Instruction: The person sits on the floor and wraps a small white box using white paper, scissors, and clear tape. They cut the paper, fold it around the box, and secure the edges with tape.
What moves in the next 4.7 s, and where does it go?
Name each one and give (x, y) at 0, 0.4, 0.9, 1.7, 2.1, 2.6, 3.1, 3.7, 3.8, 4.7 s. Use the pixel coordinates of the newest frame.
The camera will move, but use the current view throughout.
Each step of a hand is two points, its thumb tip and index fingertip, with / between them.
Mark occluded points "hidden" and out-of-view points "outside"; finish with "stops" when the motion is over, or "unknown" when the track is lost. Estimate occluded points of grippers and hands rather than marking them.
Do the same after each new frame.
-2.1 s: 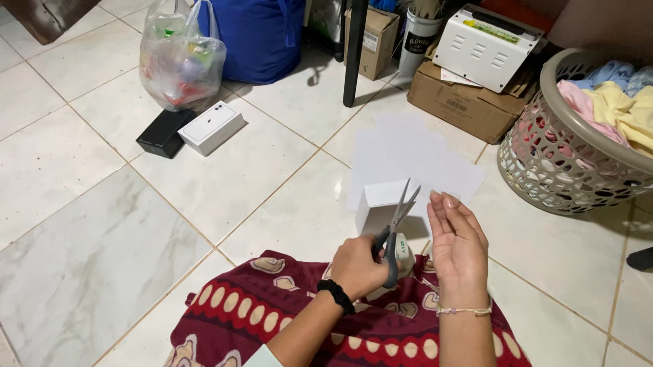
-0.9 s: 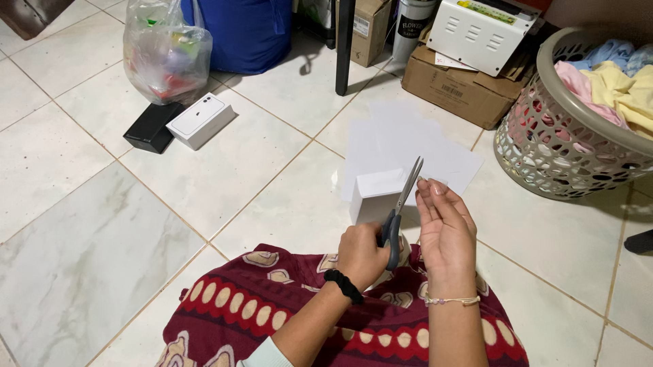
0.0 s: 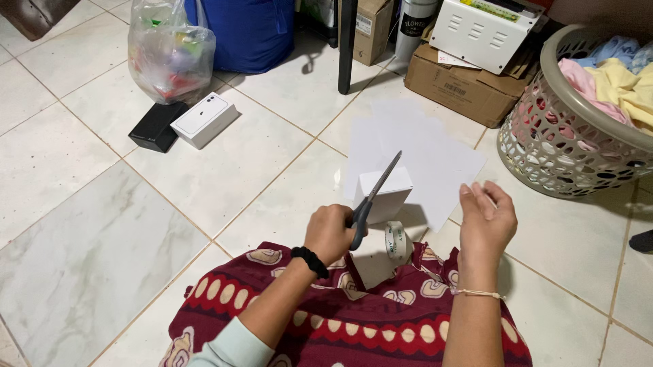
gray-handled scissors: (366, 205) (356, 211) (361, 220) (298, 208) (299, 206) (300, 208) (301, 207) (300, 204) stops
strip of clear tape: (473, 185) (493, 157) (435, 170) hidden hidden hidden hidden hidden hidden hidden
small piece of clear tape: (396, 159) (399, 180) (399, 202) (414, 176) (408, 174) (402, 178) (397, 180) (398, 175) (401, 180) hidden
left hand: (363, 226)/(354, 231) (341, 228)/(332, 234) (338, 234)/(332, 234) (283, 228)/(279, 214) (285, 229)/(281, 218) (290, 232)/(282, 219) (290, 232)/(284, 220) (293, 224)/(281, 211) (300, 209)/(284, 191) (381, 202)/(387, 164)
right hand: (465, 190)/(485, 183) (432, 188)/(488, 158) (400, 202)/(404, 194) (420, 173)/(418, 176) (410, 172)/(413, 175) (402, 179)/(408, 182) (398, 180)/(410, 184) (401, 176)/(415, 190) (405, 177)/(416, 190) (392, 195)/(402, 177)

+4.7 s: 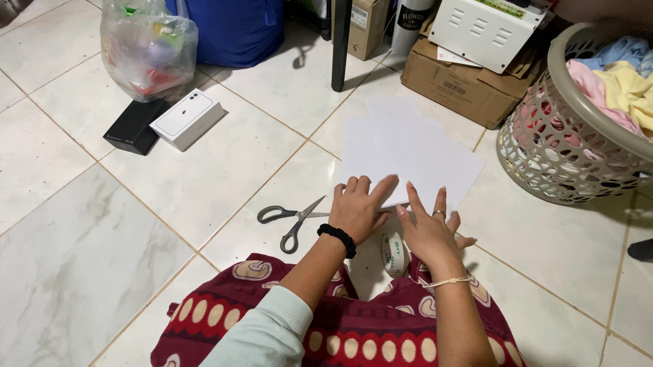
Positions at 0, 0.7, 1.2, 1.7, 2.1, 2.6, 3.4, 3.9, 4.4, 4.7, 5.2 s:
gray-handled scissors: (299, 217) (299, 217) (299, 217) (299, 214) (293, 218) (342, 224) (392, 211) stops
strip of clear tape: hidden hidden (446, 192) (430, 193) (422, 192) (423, 175) stops
left hand: (385, 215)/(392, 176) (386, 214)/(390, 174) (323, 208)/(290, 180) (293, 245)/(271, 230) (292, 242)/(279, 245) (365, 243)/(349, 249) (397, 240)/(378, 253) (396, 238)/(382, 250) (399, 239)/(383, 252) (400, 242)/(384, 252) (394, 240)/(382, 250)
right hand: (397, 208)/(407, 187) (397, 207)/(406, 187) (440, 198)/(452, 187) (436, 195)/(434, 190) (436, 194)/(432, 190) (437, 185)/(432, 173) (426, 183)/(422, 169) stops

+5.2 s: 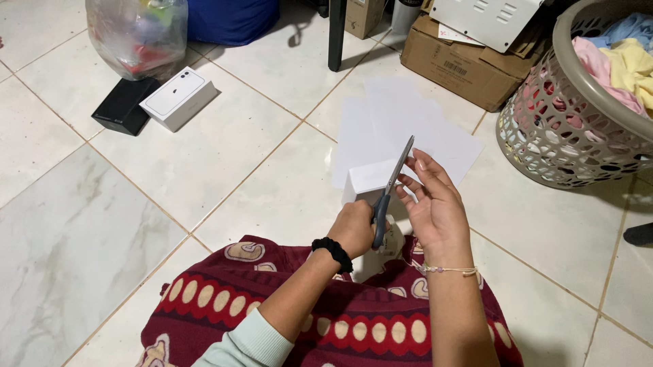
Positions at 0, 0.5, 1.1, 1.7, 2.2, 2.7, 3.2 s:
gray-handled scissors: (387, 195) (394, 206) (372, 218) (365, 224) (359, 221) (334, 187) (348, 188)
strip of clear tape: (417, 155) (428, 159) (436, 133) (417, 152) (421, 149) (421, 171) (437, 125)
left hand: (388, 222)/(375, 233) (399, 227)/(394, 245) (365, 244)/(349, 249) (340, 251)/(332, 252) (331, 231)/(322, 229) (323, 212)/(312, 212) (315, 202)/(311, 200)
right hand: (420, 165)/(416, 154) (441, 168)/(436, 160) (420, 188)/(439, 131) (410, 198)/(415, 154) (413, 186)/(424, 152) (420, 188)/(423, 169) (402, 183)/(438, 125)

